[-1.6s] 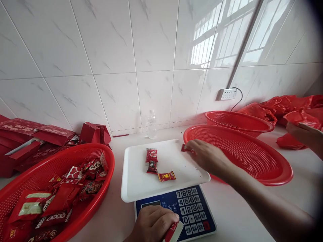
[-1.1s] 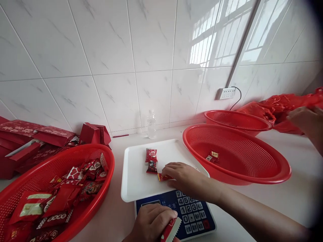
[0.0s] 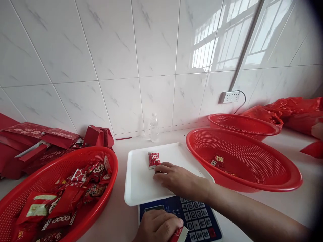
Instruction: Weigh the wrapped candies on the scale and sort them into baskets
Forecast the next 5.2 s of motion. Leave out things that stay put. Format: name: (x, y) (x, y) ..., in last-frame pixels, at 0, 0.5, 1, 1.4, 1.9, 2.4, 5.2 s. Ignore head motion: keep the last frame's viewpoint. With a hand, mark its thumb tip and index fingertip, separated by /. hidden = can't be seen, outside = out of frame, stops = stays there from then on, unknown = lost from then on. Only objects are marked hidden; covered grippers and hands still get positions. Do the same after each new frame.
red packet with silver edges: (179, 235) (181, 236) (178, 236) (180, 235) (166, 221) (170, 210) (170, 159)
left hand: outside/(181, 223) outside/(184, 225) outside/(183, 224) outside/(183, 224) (172, 219)/(180, 216) (174, 215)/(179, 223) (71, 209)/(75, 190)
right hand: (162, 183)/(156, 182) (204, 152)/(197, 147) (154, 173)/(147, 159) (174, 165)/(161, 159) (188, 178)/(181, 172) (167, 188)/(176, 201) unknown

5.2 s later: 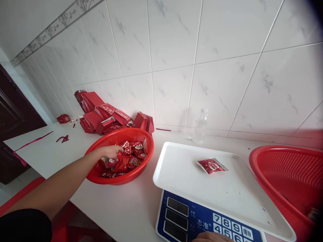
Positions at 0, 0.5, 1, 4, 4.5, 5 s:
dark red packet with white round logo: hidden (121, 153) (182, 165) (200, 179) stops
small orange-red candy: hidden (126, 145) (185, 149) (203, 163) stops
pair of dark red patterned packets: hidden hidden hidden hidden (120, 150) (161, 154)
left hand: (120, 162)/(124, 153) (129, 149)/(130, 144) (184, 152)/(186, 149) (121, 177)/(125, 168) (127, 155)/(122, 153) (172, 146)/(167, 147)

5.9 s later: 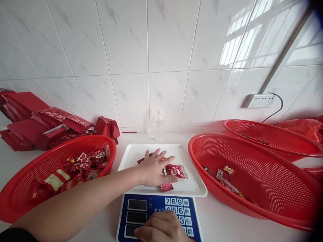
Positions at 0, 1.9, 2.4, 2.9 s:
dark red packet with white round logo: (166, 184) (165, 177) stops
pair of dark red patterned packets: (144, 160) (150, 165) stops
red polka-dot packet: hidden (83, 151) (80, 151) (125, 161)
left hand: (180, 181)/(174, 157) (86, 156)/(82, 154) (88, 154)/(84, 155) (126, 166)/(128, 144)

